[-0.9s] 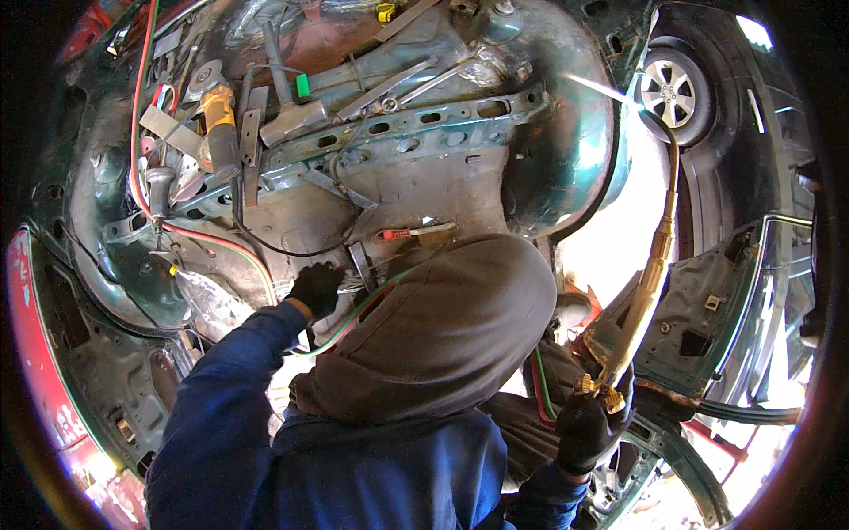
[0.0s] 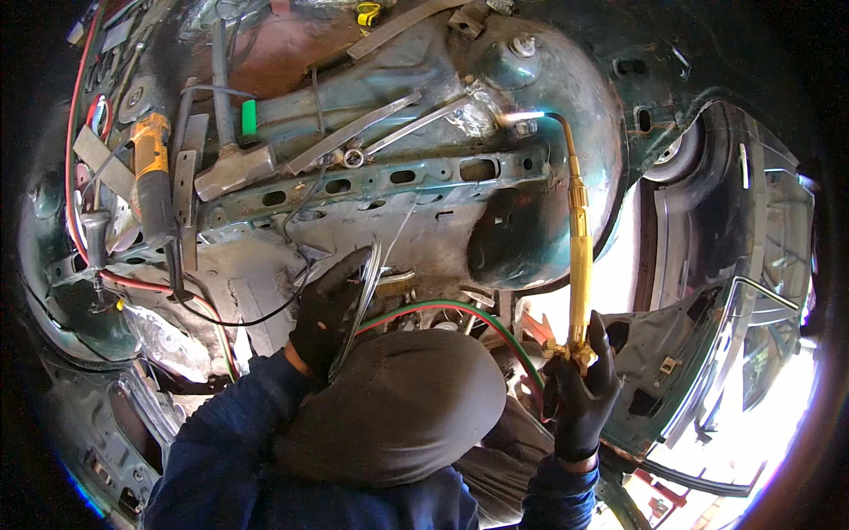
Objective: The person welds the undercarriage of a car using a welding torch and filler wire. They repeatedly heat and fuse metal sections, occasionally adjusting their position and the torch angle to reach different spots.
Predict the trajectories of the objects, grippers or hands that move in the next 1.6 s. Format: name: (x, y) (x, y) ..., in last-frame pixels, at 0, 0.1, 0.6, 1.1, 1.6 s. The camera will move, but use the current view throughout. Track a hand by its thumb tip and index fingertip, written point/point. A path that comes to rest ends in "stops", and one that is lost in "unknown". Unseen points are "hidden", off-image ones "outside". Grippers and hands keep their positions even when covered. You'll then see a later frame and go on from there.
brass welding torch: (580, 252) (572, 237) (558, 227) (568, 226) (565, 228)
coil of filler wire: (362, 294) (364, 296) (388, 210) (437, 201) (445, 190)
red and green gas hose: (444, 305) (444, 297) (448, 293) (460, 295) (458, 293)
left hand: (370, 297)/(370, 263) (370, 303)/(371, 268) (394, 233)/(397, 189) (451, 192)/(454, 178) (460, 179)/(464, 171)
right hand: (563, 363)/(594, 315) (561, 349)/(588, 300) (551, 338)/(585, 289) stops

